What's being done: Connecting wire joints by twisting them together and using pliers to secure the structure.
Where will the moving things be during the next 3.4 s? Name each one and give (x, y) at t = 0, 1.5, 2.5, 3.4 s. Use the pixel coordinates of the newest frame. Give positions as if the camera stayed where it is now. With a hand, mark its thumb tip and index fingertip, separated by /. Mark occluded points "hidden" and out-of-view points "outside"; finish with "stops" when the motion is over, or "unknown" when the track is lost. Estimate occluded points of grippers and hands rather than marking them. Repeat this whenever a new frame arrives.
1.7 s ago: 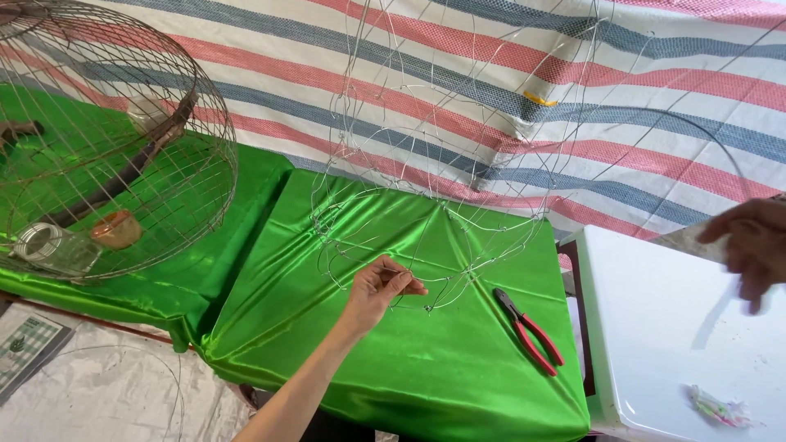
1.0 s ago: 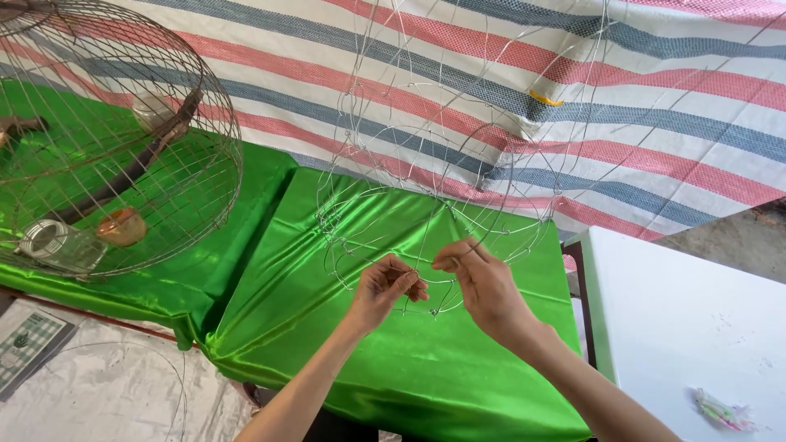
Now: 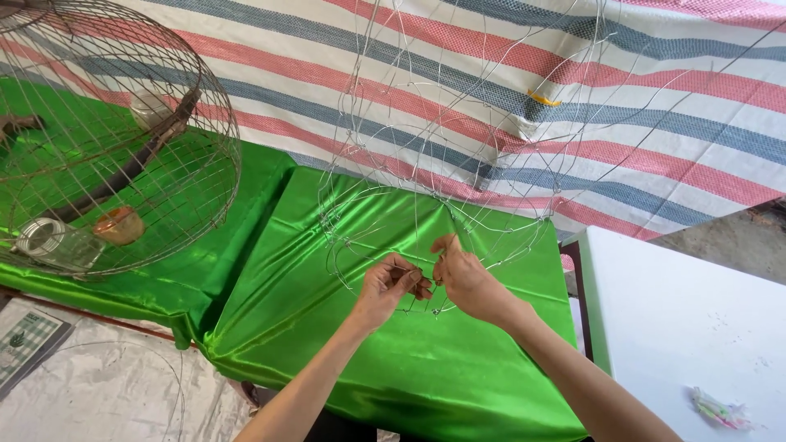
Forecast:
long thin wire strand: (473, 129) (464, 97) (451, 129) (458, 144)
left hand: (420, 276)/(418, 276) (429, 269)/(427, 269) (431, 284)/(428, 288) (431, 286)/(428, 288)
right hand: (443, 268)/(432, 256) (439, 268)/(430, 232) (439, 297)/(435, 226) (447, 311)/(451, 268)

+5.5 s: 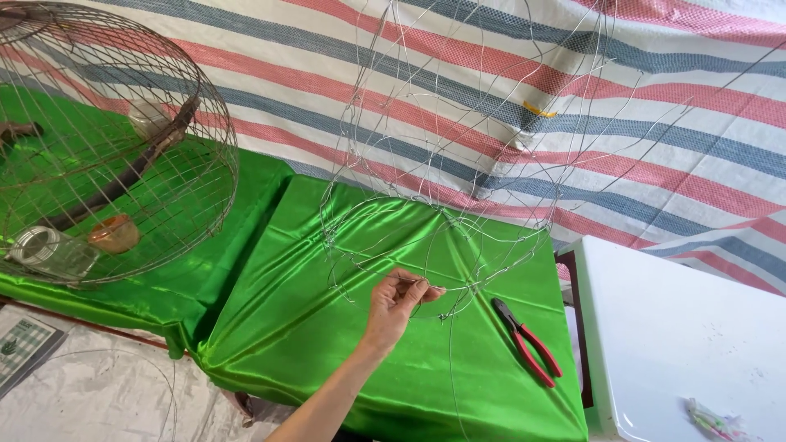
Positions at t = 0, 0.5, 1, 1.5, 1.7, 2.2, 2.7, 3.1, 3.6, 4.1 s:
unfinished silver wire cage frame: (448, 160) (445, 158) (437, 155) (434, 152) (432, 152) (430, 150) (430, 153) (430, 152) (433, 155) (437, 155)
long thin wire strand: (473, 231) (468, 262) (462, 295) (462, 282) (462, 281) (461, 290) (452, 328) (434, 364) (443, 368) (438, 338)
left hand: (426, 284)/(425, 284) (419, 273)/(417, 273) (414, 272)/(413, 271) (413, 270)/(412, 268) (415, 267)/(415, 267) (414, 264)/(413, 262) (415, 267)/(415, 266) (413, 268)/(413, 266) (417, 272)/(417, 271) (416, 275)/(416, 275)

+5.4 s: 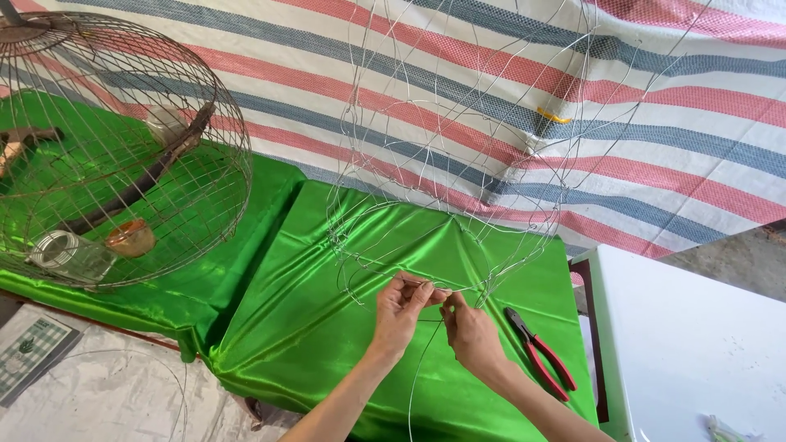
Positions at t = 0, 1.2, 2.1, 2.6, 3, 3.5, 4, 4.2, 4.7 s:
long thin wire strand: (419, 362) (424, 373) (410, 379) (394, 386) (402, 389) (489, 355) (548, 302) (538, 314) (477, 240)
left hand: (433, 289)/(432, 289) (423, 280)/(423, 283) (418, 281)/(417, 283) (414, 280)/(412, 281) (409, 276)/(409, 277) (408, 280)/(416, 272) (400, 273)/(407, 269) (402, 277)/(409, 274) (402, 293)/(408, 285)
right hand: (448, 310)/(447, 309) (436, 332)/(427, 306) (422, 347)/(423, 306) (398, 349)/(391, 326) (391, 348)/(380, 335) (387, 323)/(389, 330) (391, 276)/(409, 280) (407, 299)/(424, 300) (473, 257)/(462, 256)

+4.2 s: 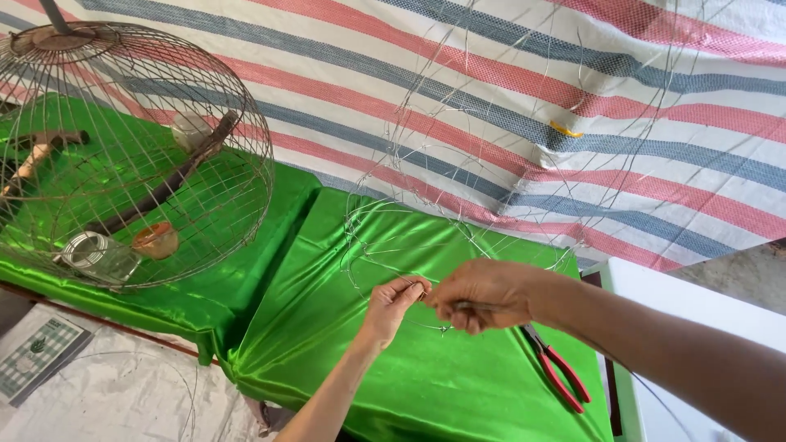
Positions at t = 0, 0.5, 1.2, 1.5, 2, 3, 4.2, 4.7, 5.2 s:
unfinished silver wire cage frame: (484, 172) (484, 173) (495, 181) stops
long thin wire strand: (559, 325) (498, 251) (511, 171) (500, 163) (503, 164) (516, 271) (505, 285) (505, 296) (516, 291)
left hand: (420, 286)/(427, 283) (419, 301)/(425, 293) (436, 300)/(448, 303) (446, 305)/(456, 302) (454, 308)/(454, 298) (452, 296)/(437, 289) (413, 313)/(429, 319) (408, 317)/(423, 323) (402, 312)/(416, 319)
right hand: (431, 307)/(449, 309) (499, 267)/(487, 266) (519, 168)/(516, 171) (498, 167)/(511, 160) (498, 170)/(515, 163) (449, 294)/(442, 290) (441, 299)/(435, 309) (435, 300)/(428, 305) (431, 297)/(424, 290)

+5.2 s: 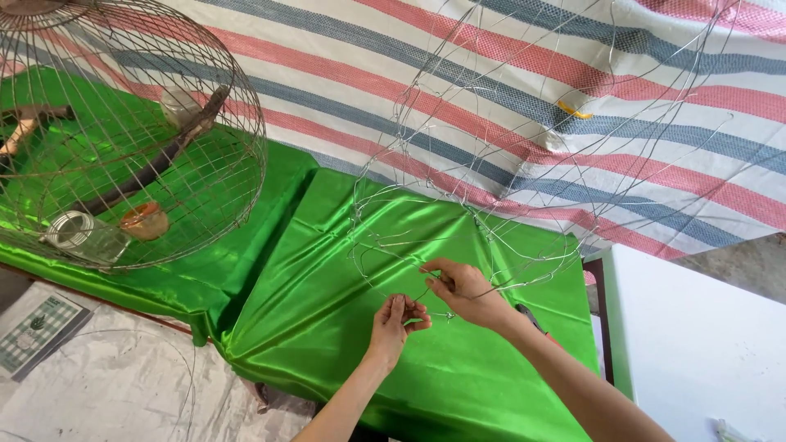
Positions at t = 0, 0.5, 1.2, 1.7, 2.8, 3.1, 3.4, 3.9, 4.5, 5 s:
long thin wire strand: (516, 277) (545, 201) (505, 176) (506, 178) (519, 188) (516, 187) (515, 187) (518, 182) (515, 183) (524, 177)
left hand: (399, 296)/(413, 304) (393, 296)/(407, 305) (393, 295)/(409, 305) (400, 299)/(416, 303) (401, 302)/(418, 304) (403, 301)/(419, 304) (403, 301)/(418, 304) (409, 317)/(416, 322) (452, 275)/(457, 240) (326, 181)/(326, 171)
right hand: (429, 282)/(421, 275) (429, 290)/(418, 281) (433, 280)/(422, 289) (424, 285)/(419, 293) (429, 300)/(421, 304) (426, 292)/(420, 292) (427, 295)/(412, 278) (427, 295)/(421, 286) (430, 296)/(430, 300) (433, 304)/(426, 296)

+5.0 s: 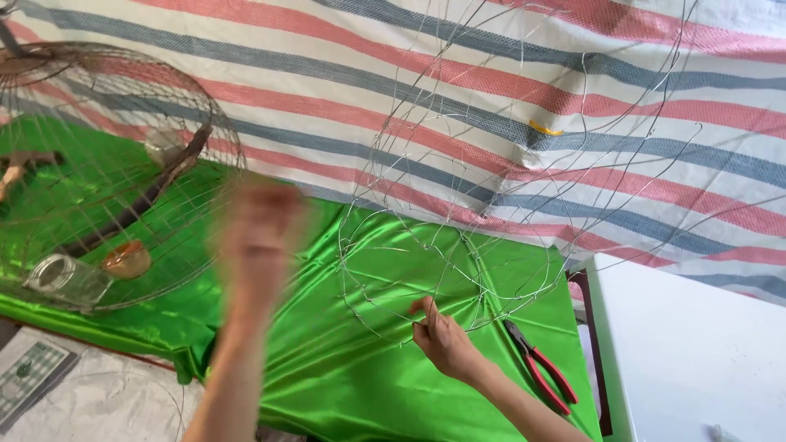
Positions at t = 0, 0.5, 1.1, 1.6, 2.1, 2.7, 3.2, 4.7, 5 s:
unfinished silver wire cage frame: (476, 182) (474, 178) (465, 182) (459, 184) (465, 184) (462, 186) (467, 186) stops
long thin wire strand: (497, 196) (499, 167) (457, 182) (455, 190) (496, 196) (507, 203) (506, 201) stops
left hand: (299, 213)/(298, 204) (426, 260)/(431, 224) (432, 218)/(429, 211) (433, 241)/(418, 226) (431, 249)/(431, 244) (422, 239)/(434, 234) (435, 248)/(448, 229) (461, 243)/(449, 227) (487, 267)/(442, 231)
right hand: (419, 326)/(411, 319) (420, 315)/(410, 303) (430, 315)/(424, 319) (429, 325)/(424, 330) (435, 329)/(426, 334) (436, 330)/(436, 340) (436, 327)/(449, 341) (436, 333)/(438, 351) (434, 332)/(436, 350)

